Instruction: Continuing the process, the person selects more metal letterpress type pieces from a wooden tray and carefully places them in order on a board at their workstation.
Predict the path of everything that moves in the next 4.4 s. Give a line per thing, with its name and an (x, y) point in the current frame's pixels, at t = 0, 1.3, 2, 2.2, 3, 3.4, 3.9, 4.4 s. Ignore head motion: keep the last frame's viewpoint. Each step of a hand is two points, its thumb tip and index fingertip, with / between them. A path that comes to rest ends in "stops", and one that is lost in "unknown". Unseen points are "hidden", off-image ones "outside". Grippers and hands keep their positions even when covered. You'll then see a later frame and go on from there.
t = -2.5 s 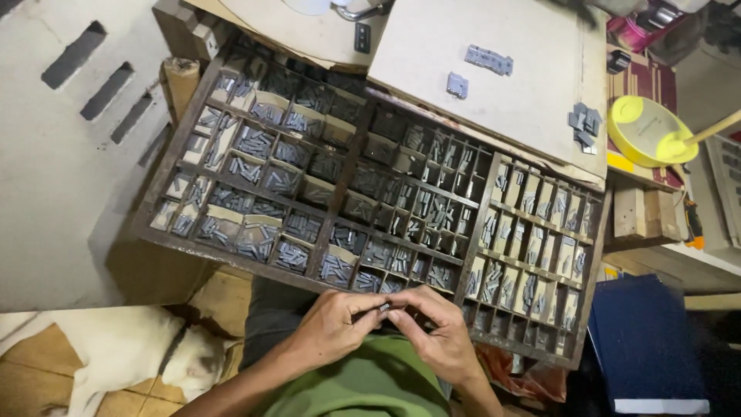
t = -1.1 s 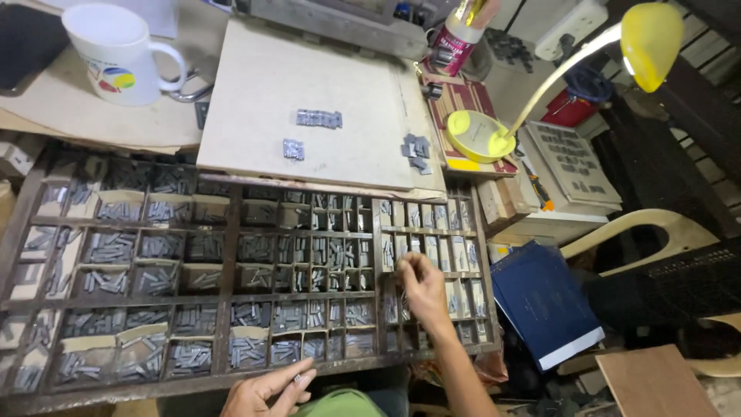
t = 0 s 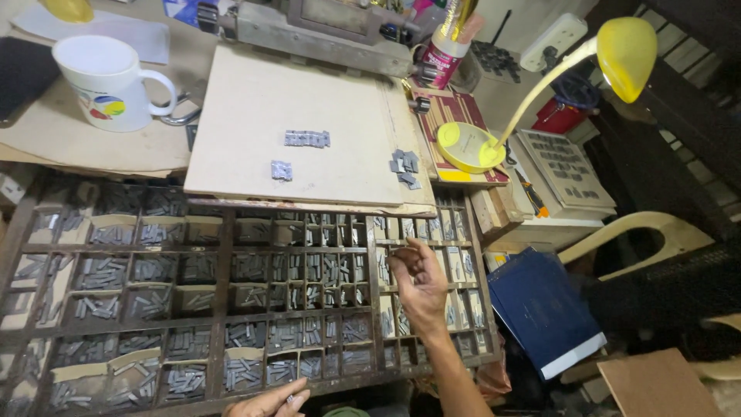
thin bunch of metal type pieces: (291, 398) (290, 404) (292, 395) (293, 394) (284, 399) (295, 392) (305, 389) (303, 397)
right hand: (394, 262)/(404, 239) (387, 273)/(393, 253) (390, 325)/(407, 304) (391, 324)/(405, 304) (440, 274)/(445, 270) (405, 263)/(403, 257) (314, 397)/(305, 380) (305, 400)/(301, 394)

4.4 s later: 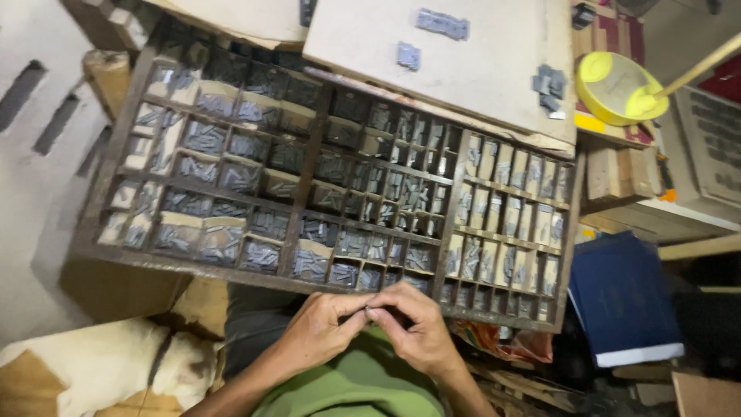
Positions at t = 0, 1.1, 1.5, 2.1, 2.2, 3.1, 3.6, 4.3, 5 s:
thin bunch of metal type pieces: (368, 308) (349, 301) (348, 299) (366, 286) (367, 287) hidden hidden hidden hidden
small square block of metal type: (408, 56) (408, 56) (408, 56) (408, 56) (408, 56) (408, 56) (408, 56) (408, 56) (411, 125)
left hand: (368, 312)/(387, 295) (362, 305)/(367, 291) (364, 304)/(371, 294) (371, 290)/(382, 275) (373, 290)/(384, 275) (317, 278)/(317, 258) (286, 247)/(286, 230) (295, 237)/(299, 219) (381, 177)/(389, 126)
right hand: (371, 311)/(367, 305) (498, 292)/(526, 276) (496, 274)/(497, 269) (447, 239)/(442, 229) (418, 265)/(410, 256) (289, 205)/(288, 215) (262, 135)/(267, 117) (431, 97)/(445, 90) (420, 135)/(427, 143)

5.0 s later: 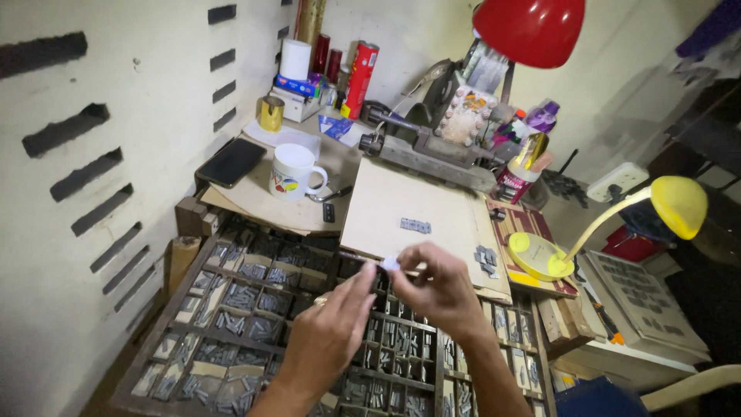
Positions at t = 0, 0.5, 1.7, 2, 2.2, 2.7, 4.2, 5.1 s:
small square block of metal type: (390, 264) (365, 391) (366, 406) (326, 385) (321, 381) (316, 381) (341, 395) outside
left hand: (370, 305)/(376, 267) (356, 414)/(366, 387) outside/(363, 410) (324, 397)/(326, 387) (317, 389)/(318, 380) (315, 388)/(317, 380) (336, 410)/(341, 392) outside/(365, 416)
right hand: (396, 273)/(401, 278) (366, 400)/(371, 400) (374, 416)/(372, 413) (440, 387)/(436, 385) (470, 359)/(465, 361) (480, 322)/(480, 319) (423, 321)/(426, 311) outside

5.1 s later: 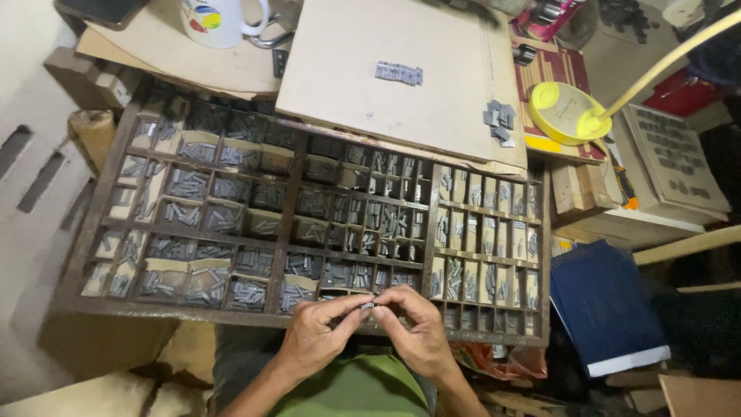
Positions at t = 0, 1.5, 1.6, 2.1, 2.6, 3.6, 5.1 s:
small square block of metal type: (368, 306) (341, 298) (342, 297) (340, 295) (351, 302) (372, 316) (335, 291)
left hand: (368, 313)/(371, 297) (345, 308)/(347, 296) (347, 306)/(347, 296) (344, 304)/(348, 294) (353, 310)/(356, 301) (368, 324)/(376, 304) (339, 297)/(345, 288)
right hand: (376, 310)/(371, 304) (521, 294)/(519, 287) (511, 305)/(512, 294) (489, 313)/(511, 293) (445, 297)/(450, 293) (375, 324)/(373, 310) (443, 270)/(460, 249)

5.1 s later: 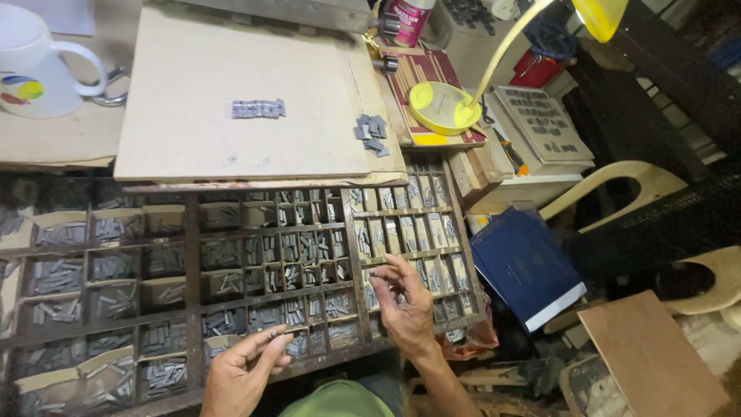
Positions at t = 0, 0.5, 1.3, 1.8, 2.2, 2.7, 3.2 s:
small square block of metal type: (276, 335) (277, 339) (296, 342) (305, 347) (317, 340) (294, 342) (303, 335)
left hand: (281, 340)/(287, 328) (286, 345)/(290, 335) (301, 350)/(307, 334) (309, 353)/(313, 333) (313, 354)/(318, 334) (299, 345)/(304, 332) (307, 342)/(312, 330)
right hand: (375, 282)/(385, 257) (412, 299)/(409, 288) (421, 241)/(419, 232) (310, 355)/(303, 337) (326, 338)/(324, 340) (442, 277)/(442, 270) (432, 272)/(429, 264)

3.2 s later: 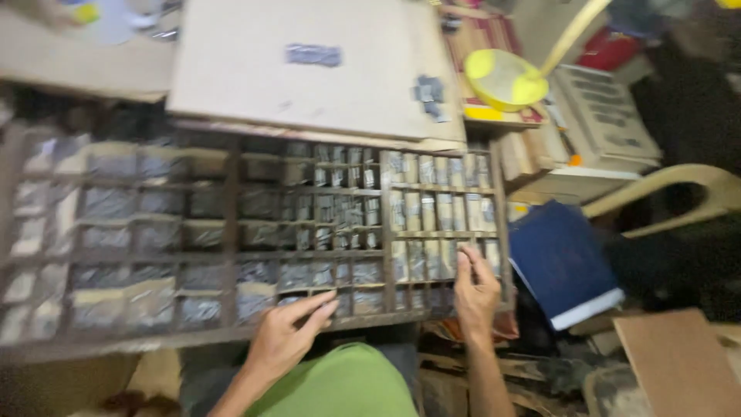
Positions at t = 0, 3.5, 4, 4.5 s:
short row of metal type pieces: (325, 56) (366, 92) (370, 95) (369, 99)
right hand: (464, 257)/(461, 248) (365, 100)/(373, 66) (383, 100)/(375, 76) (375, 114)/(372, 95)

